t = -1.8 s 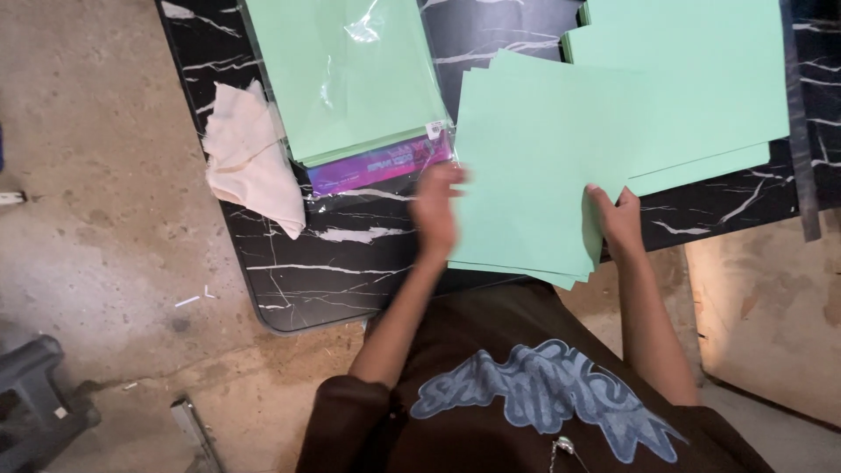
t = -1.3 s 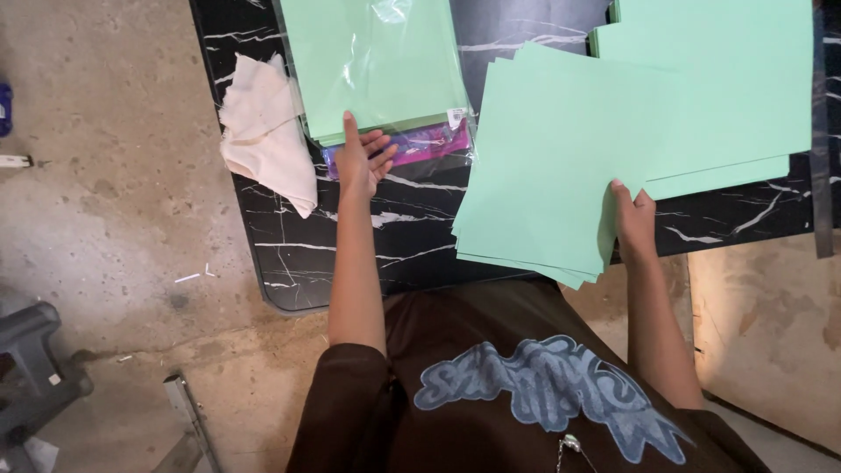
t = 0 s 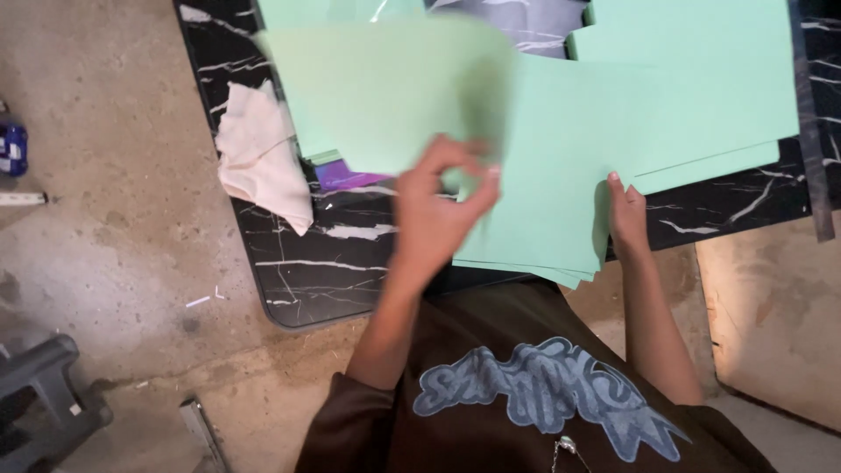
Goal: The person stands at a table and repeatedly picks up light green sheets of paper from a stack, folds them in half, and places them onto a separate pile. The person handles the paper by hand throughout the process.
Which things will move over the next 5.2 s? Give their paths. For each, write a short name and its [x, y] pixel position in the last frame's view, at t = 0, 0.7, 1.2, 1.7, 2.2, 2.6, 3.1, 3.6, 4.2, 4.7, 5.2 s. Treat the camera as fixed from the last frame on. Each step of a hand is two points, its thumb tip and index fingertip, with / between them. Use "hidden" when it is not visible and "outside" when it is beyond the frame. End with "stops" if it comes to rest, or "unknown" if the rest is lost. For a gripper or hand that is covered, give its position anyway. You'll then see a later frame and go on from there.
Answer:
light green paper sheet: [392, 99] [528, 166] [558, 158] [566, 163] hidden hidden hidden hidden hidden hidden hidden
light green paper sheet: hidden hidden hidden [350, 63] [355, 61] [369, 89] [399, 206] [568, 114] [561, 155] hidden hidden
light green paper sheet: hidden hidden hidden hidden hidden hidden hidden hidden [358, 55] [360, 55] [367, 93]
left hand: [492, 175]/[474, 173] [558, 253]/[567, 262] [583, 260]/[583, 257] [556, 240]/[559, 218] [337, 137]/[357, 160] [353, 191]/[360, 197] [383, 212]/[381, 195] [542, 218]/[544, 214] [502, 209]/[497, 200] [335, 138]/[352, 154] [343, 194]/[356, 203]
right hand: [613, 173]/[601, 196] [605, 174]/[596, 179] [615, 180]/[611, 191] [598, 184]/[602, 185] [598, 188]/[602, 190] [599, 188]/[604, 191] [596, 189]/[599, 191] [626, 174]/[598, 191] [605, 197]/[602, 195] [618, 176]/[610, 180] [621, 177]/[613, 187]

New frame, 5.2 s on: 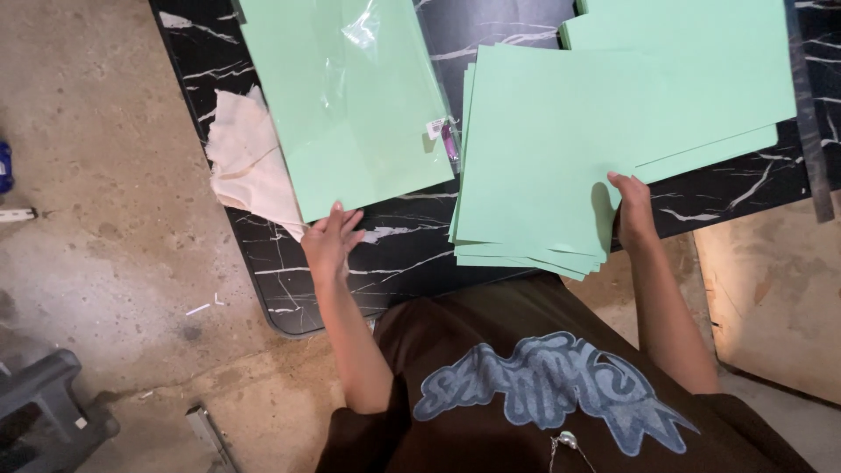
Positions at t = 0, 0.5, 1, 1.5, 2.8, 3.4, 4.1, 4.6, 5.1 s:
light green paper sheet: [355, 102] [416, 190] [527, 151] [548, 152] hidden hidden hidden hidden hidden
light green paper sheet: hidden hidden hidden [345, 62] [356, 134] [517, 163] [555, 161] hidden hidden
light green paper sheet: hidden hidden hidden hidden hidden hidden [337, 71] [346, 72] [351, 112]
left hand: [337, 202]/[350, 211] [371, 161]/[342, 146] [563, 225]/[575, 218] [402, 158]/[395, 151] [340, 211]/[340, 212] [529, 227]/[548, 215] [495, 222]/[499, 213] [333, 139]/[354, 159] [349, 204]/[352, 209]
right hand: [612, 173]/[605, 183] [607, 176]/[600, 184] [616, 168]/[600, 170] [601, 174]/[596, 180] [592, 180]/[596, 181] [598, 179]/[591, 186] [596, 178]/[594, 186] [604, 171]/[595, 178] [600, 170]/[594, 186]

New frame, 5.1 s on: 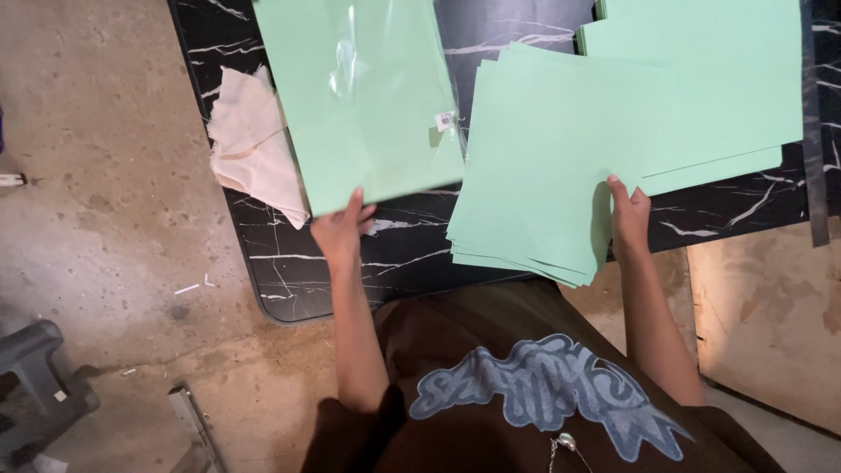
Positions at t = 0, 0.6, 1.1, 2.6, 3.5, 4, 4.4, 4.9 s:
bunch of light green paper sheets: [559, 163] [581, 173] [558, 167] [555, 165] [551, 174] [555, 167] stops
light green paper sheet: [368, 99] [432, 121] [562, 160] hidden hidden hidden hidden hidden
light green paper sheet: hidden hidden [357, 56] [363, 127] [563, 139] [564, 160] hidden hidden
left hand: [357, 193]/[359, 198] [533, 207]/[523, 203] [543, 253]/[552, 251] [306, 211]/[306, 202] [537, 225]/[550, 214] [399, 144]/[417, 163] [354, 131]/[371, 150] [355, 146]/[368, 159]
right hand: [611, 177]/[603, 193] [604, 184]/[602, 186] [629, 180]/[615, 181] [603, 183]/[601, 187] [637, 176]/[610, 179] [600, 184]/[602, 187] stops

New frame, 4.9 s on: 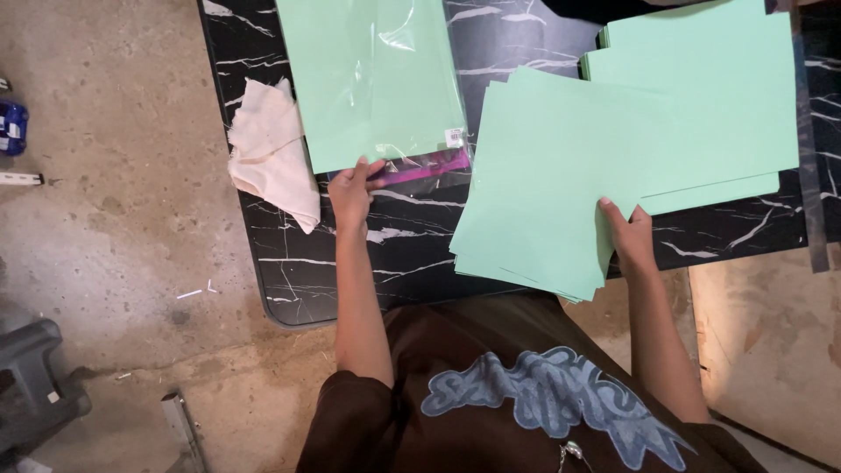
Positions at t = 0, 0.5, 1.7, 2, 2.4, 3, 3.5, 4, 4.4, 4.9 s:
light green paper sheet: [373, 72] [368, 72] [373, 84] [375, 82] [380, 110] [341, 113] [555, 164] [563, 170] hidden hidden
left hand: [364, 158]/[376, 171] [370, 154]/[367, 159] [373, 161]/[365, 159] [376, 166]/[360, 159] [376, 204]/[369, 193] [446, 236]/[452, 197] [552, 249]/[567, 237] [346, 165]/[355, 161] [353, 142]/[368, 155] [356, 157]/[368, 170]
right hand: [604, 200]/[604, 203] [602, 199]/[604, 203] [601, 198]/[602, 203] [601, 198]/[604, 204] [602, 197]/[603, 200] [604, 198]/[607, 201] [623, 192]/[610, 204] [603, 195]/[606, 201] stops

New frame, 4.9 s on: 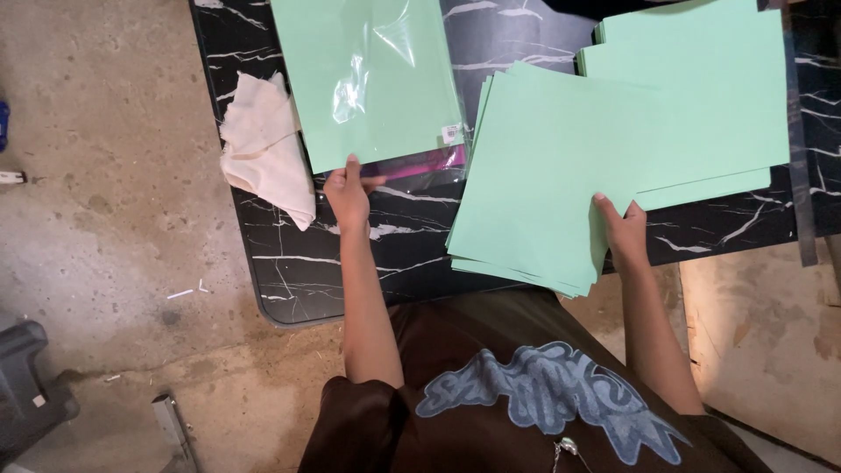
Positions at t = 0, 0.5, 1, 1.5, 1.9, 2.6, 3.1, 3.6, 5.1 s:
bunch of light green paper sheets: [553, 177] [555, 178] [556, 179] [571, 188] [538, 178] [571, 190] [633, 84] [553, 152] [588, 176]
light green paper sheet: [371, 72] [371, 91] [362, 179] [407, 162] [593, 157] hidden hidden hidden hidden
left hand: [352, 158]/[364, 170] [331, 180]/[346, 201] [268, 225]/[290, 242] [529, 216]/[522, 208] [545, 251]/[542, 239] [493, 210]/[479, 178] [481, 138]/[480, 142] [472, 184]/[443, 163] [496, 204]/[471, 193]
right hand: [597, 197]/[599, 200] [598, 196]/[600, 201] [600, 198]/[601, 201] [607, 194]/[601, 199] [635, 183]/[617, 186] [619, 202]/[633, 166] [692, 184]/[748, 147] [610, 182]/[624, 163] [672, 177]/[712, 161]

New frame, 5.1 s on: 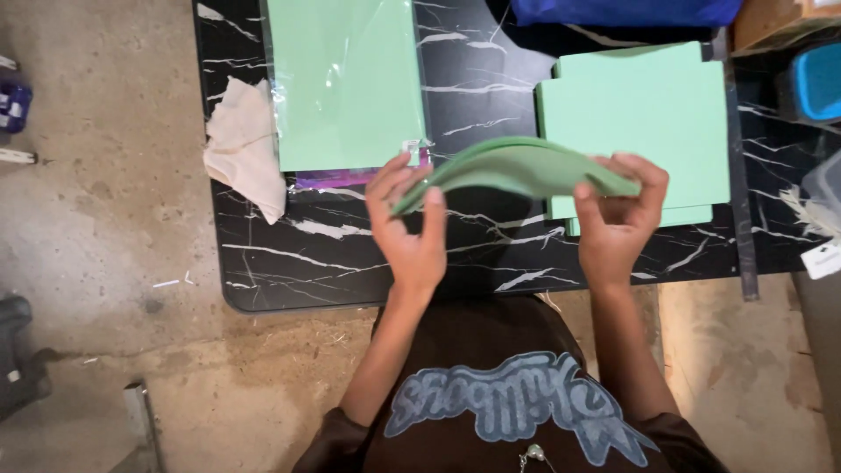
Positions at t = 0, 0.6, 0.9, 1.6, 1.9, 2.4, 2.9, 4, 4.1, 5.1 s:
bunch of light green paper sheets: [513, 168] [515, 168] [515, 174] [525, 189] [521, 182] [507, 195] [469, 203] [467, 194] [468, 193] [474, 207]
left hand: [427, 188]/[406, 176] [423, 160]/[422, 152] [410, 155]/[421, 152] [417, 187]/[401, 142] [441, 183]/[432, 163] [432, 185]/[409, 164] [410, 170]/[399, 145] [405, 170]/[391, 165] [401, 169]/[392, 163] [408, 175]/[400, 164]
right hand: [590, 175]/[627, 163] [663, 161]/[625, 158] [653, 166]/[616, 170] [626, 199]/[646, 142] [612, 213]/[600, 163] [571, 176]/[577, 182] [520, 159]/[530, 127] [463, 183]/[447, 176] [460, 178]/[445, 166] [461, 200]/[453, 188]

